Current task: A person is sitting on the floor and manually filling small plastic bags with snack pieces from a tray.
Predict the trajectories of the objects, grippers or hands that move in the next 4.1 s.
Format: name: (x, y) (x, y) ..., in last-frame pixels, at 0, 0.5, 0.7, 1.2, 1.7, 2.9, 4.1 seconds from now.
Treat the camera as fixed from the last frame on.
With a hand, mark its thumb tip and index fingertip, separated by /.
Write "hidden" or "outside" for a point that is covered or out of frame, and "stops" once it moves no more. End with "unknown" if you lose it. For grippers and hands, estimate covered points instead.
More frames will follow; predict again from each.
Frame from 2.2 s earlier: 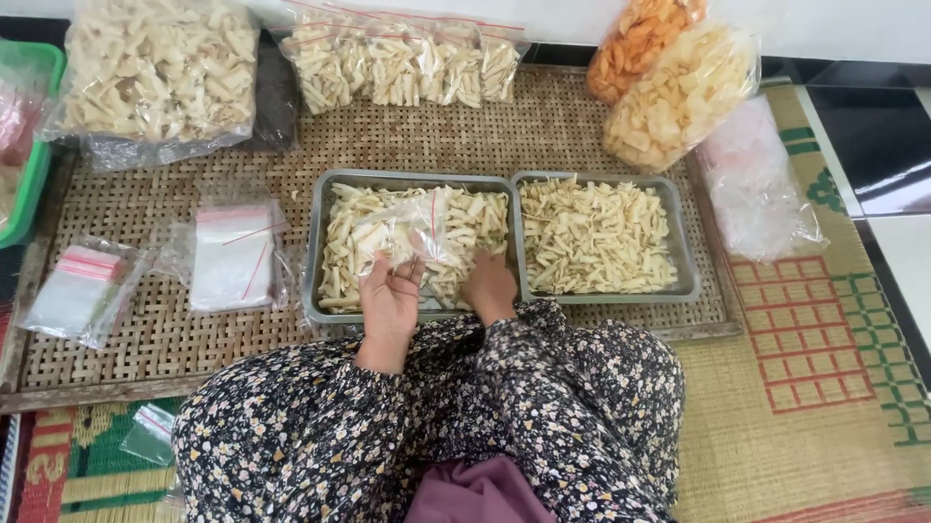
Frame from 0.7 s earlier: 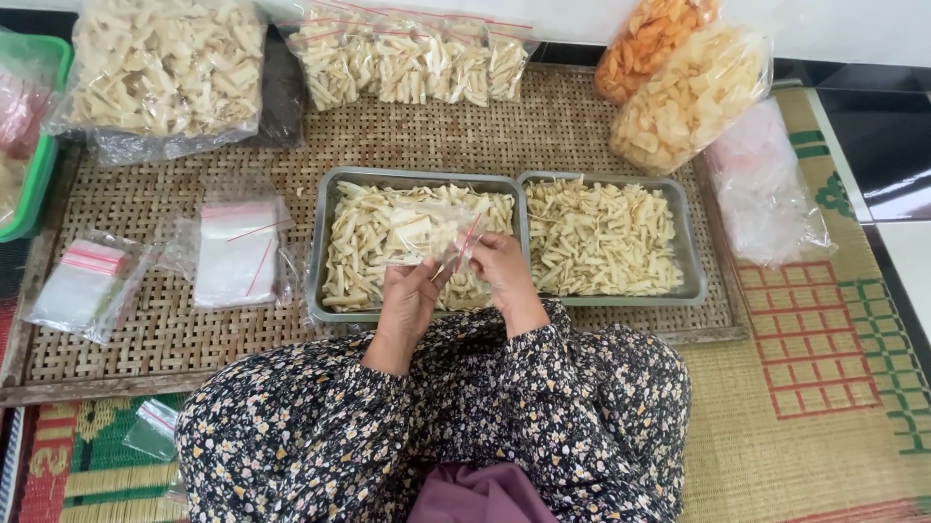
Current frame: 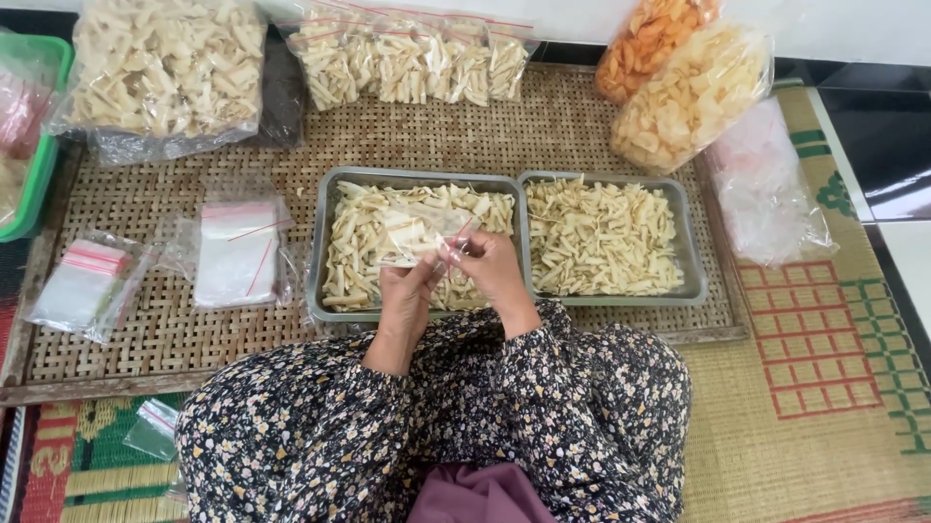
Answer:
small clear zip bag of snack sticks: (426, 238) (427, 237) (429, 238) (434, 237) (433, 237) (404, 238) (395, 235)
left hand: (428, 262)/(417, 246) (441, 264)/(426, 241) (448, 266)/(431, 235) (454, 267)/(438, 239) (414, 257)/(422, 241) (379, 248)/(384, 260) (364, 250)/(375, 263)
right hand: (444, 251)/(449, 249) (448, 250)/(452, 243) (447, 254)/(450, 244) (448, 252)/(449, 239) (441, 255)/(444, 240) (455, 241)/(449, 227) (445, 250)/(477, 183)

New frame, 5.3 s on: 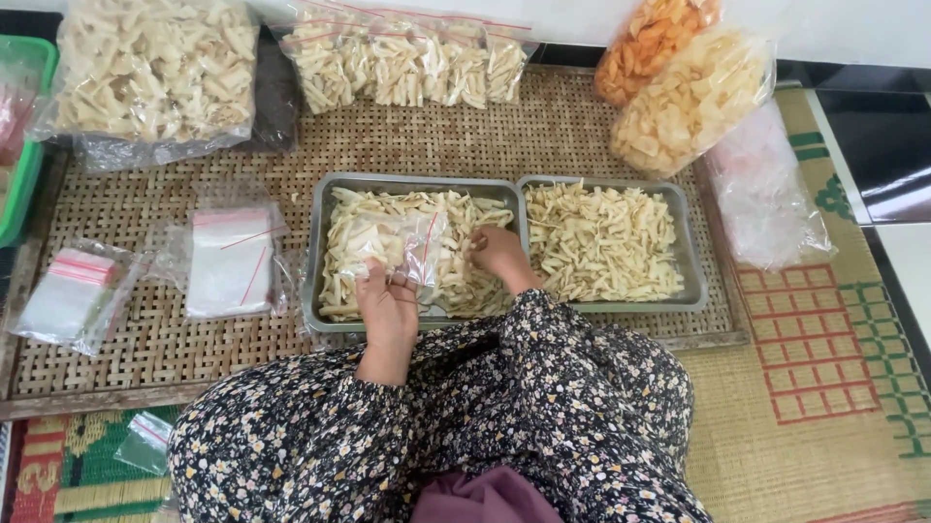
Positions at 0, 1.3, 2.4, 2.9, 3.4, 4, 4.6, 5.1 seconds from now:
small clear zip bag of snack sticks: (391, 247) (392, 246) (398, 239) (399, 238) (406, 237) (418, 240) (390, 240) (396, 243)
pale snack stick: hidden hidden hidden (463, 235) (442, 244) hidden hidden hidden
left hand: (366, 263)/(375, 273) (368, 264)/(374, 271) (375, 259)/(381, 266) (377, 258)/(382, 265) (408, 252)/(394, 261) (427, 260)/(412, 253) (378, 257)/(377, 266) (384, 255)/(381, 269)
right hand: (468, 257)/(470, 242) (493, 236)/(492, 235) (483, 258)/(485, 249) (482, 228)/(486, 220) (458, 241)/(467, 230) (435, 261)/(437, 247) (453, 284)/(467, 257) (457, 270)/(456, 265)

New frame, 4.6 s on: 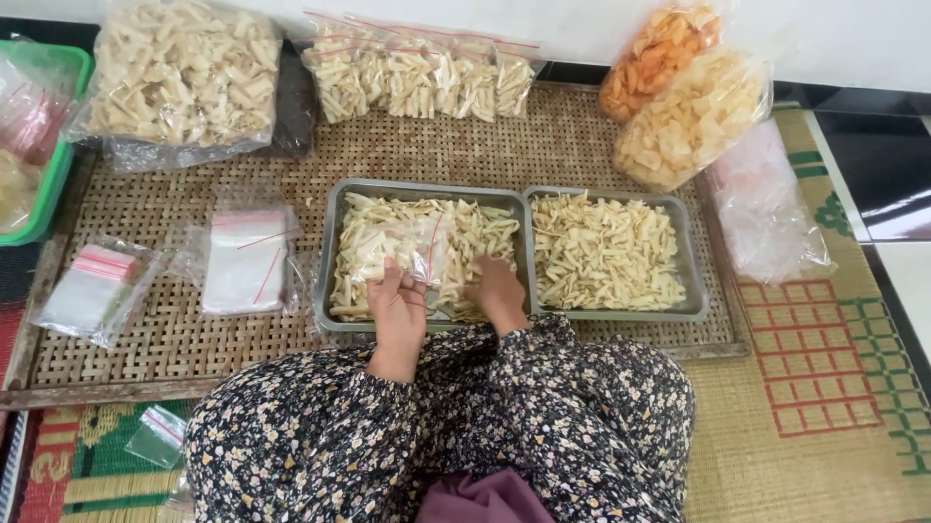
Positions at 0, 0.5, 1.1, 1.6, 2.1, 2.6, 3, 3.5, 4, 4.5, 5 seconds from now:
small clear zip bag of snack sticks: (399, 245) (404, 249) (405, 249) (408, 249) (424, 247) (425, 247) (402, 249) (401, 248) (400, 246) (418, 247) (424, 246)
pale snack stick: hidden hidden (467, 246) (457, 252) (439, 255) hidden hidden hidden hidden hidden hidden
left hand: (386, 262)/(385, 271) (392, 260)/(389, 274) (401, 263)/(390, 268) (403, 264)/(392, 270) (433, 265)/(416, 252) (419, 263)/(413, 261) (387, 263)/(385, 268) (385, 265)/(382, 267) (385, 262)/(381, 263) (418, 262)/(403, 252) (424, 264)/(405, 247)
right hand: (458, 291)/(472, 265) (463, 278)/(461, 273) (480, 250)/(481, 238) (469, 249)/(471, 239) (464, 261)/(468, 250) (441, 276)/(447, 263) (483, 263)/(493, 256) (474, 278)/(481, 268) (463, 250)/(465, 249) (458, 260)/(456, 256) (455, 259)/(454, 254)

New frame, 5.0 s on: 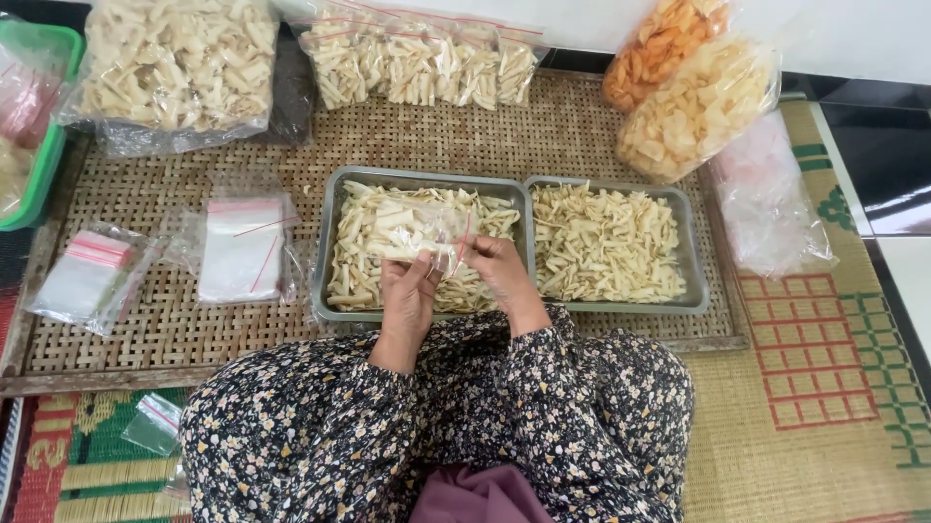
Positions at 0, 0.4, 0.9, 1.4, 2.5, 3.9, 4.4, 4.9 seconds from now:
small clear zip bag of snack sticks: (423, 235) (425, 234) (422, 236) (422, 235) (424, 236) (396, 240) stops
left hand: (423, 254)/(404, 237) (425, 252)/(404, 237) (387, 246)/(396, 248) (392, 249)/(402, 256) (390, 254)/(396, 248) (379, 257)/(376, 250) (384, 254)/(381, 245) (390, 256)/(387, 248)
right hand: (454, 249)/(454, 244) (458, 247)/(455, 243) (454, 255)/(451, 256) (451, 257)/(450, 255) (451, 262)/(449, 253) (465, 235)/(469, 229) (456, 243)/(460, 235) (455, 242)/(448, 231)

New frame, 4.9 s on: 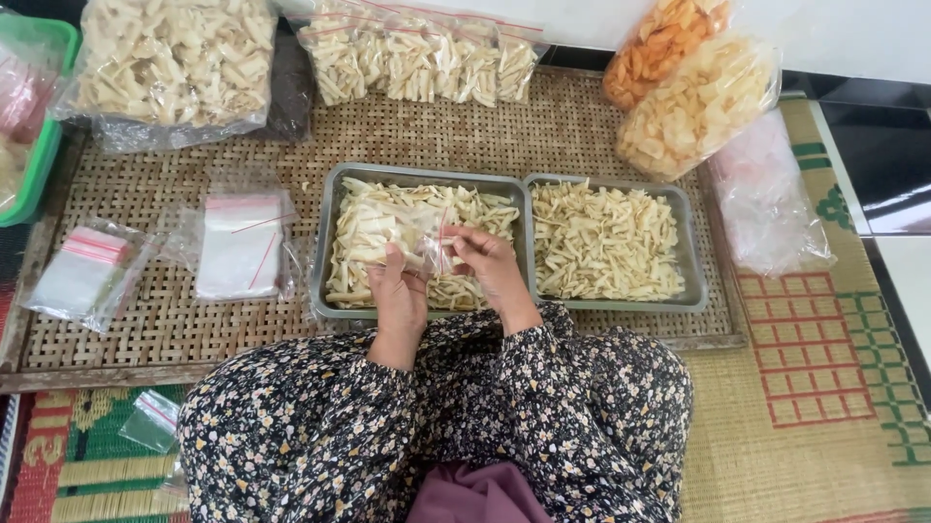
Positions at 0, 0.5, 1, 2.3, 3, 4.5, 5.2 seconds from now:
right hand: (455, 240)/(448, 228) (446, 250)/(446, 232) (441, 249)/(442, 236) (479, 268)/(474, 276) (464, 230)/(466, 222) (466, 280)/(465, 280) (458, 239)/(465, 236)

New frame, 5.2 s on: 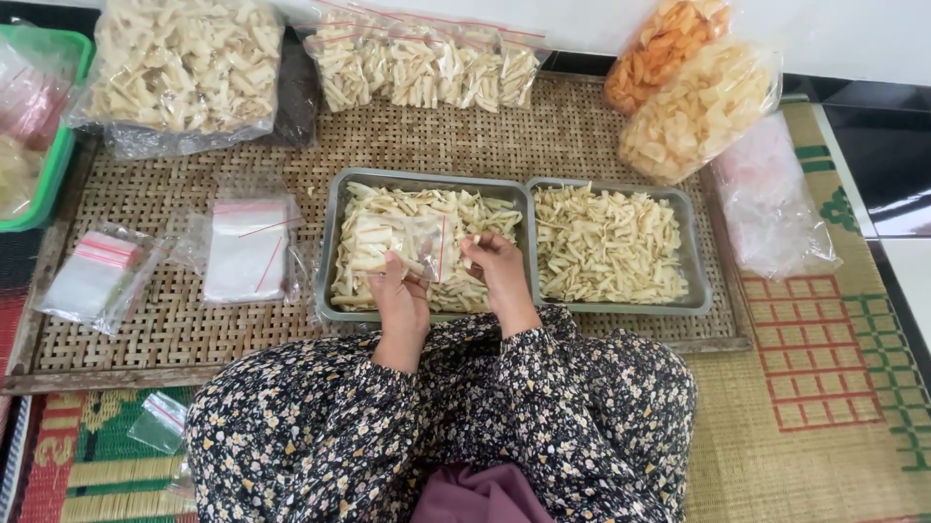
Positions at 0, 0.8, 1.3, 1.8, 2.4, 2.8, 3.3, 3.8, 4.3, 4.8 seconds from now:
small clear zip bag of snack sticks: (400, 244) (422, 248) (409, 242) (408, 239) (418, 241) (418, 241) (415, 242) (415, 239) (411, 242) (424, 245)
left hand: (387, 253)/(383, 252) (409, 260)/(410, 261) (391, 259)/(403, 257) (393, 257)/(397, 253) (403, 253)/(402, 252) (414, 252)/(408, 245) (412, 258)/(407, 251) (407, 255)/(406, 255) (401, 251)/(399, 259) (414, 251)/(410, 251)
right hand: (462, 243)/(468, 240) (475, 244)/(472, 241) (461, 297)/(473, 280) (476, 240)/(484, 239) (465, 242)/(463, 237) (456, 249)/(454, 229) (456, 248)/(457, 227) (462, 271)/(467, 259) (474, 265)/(478, 263) (459, 250)/(465, 245)

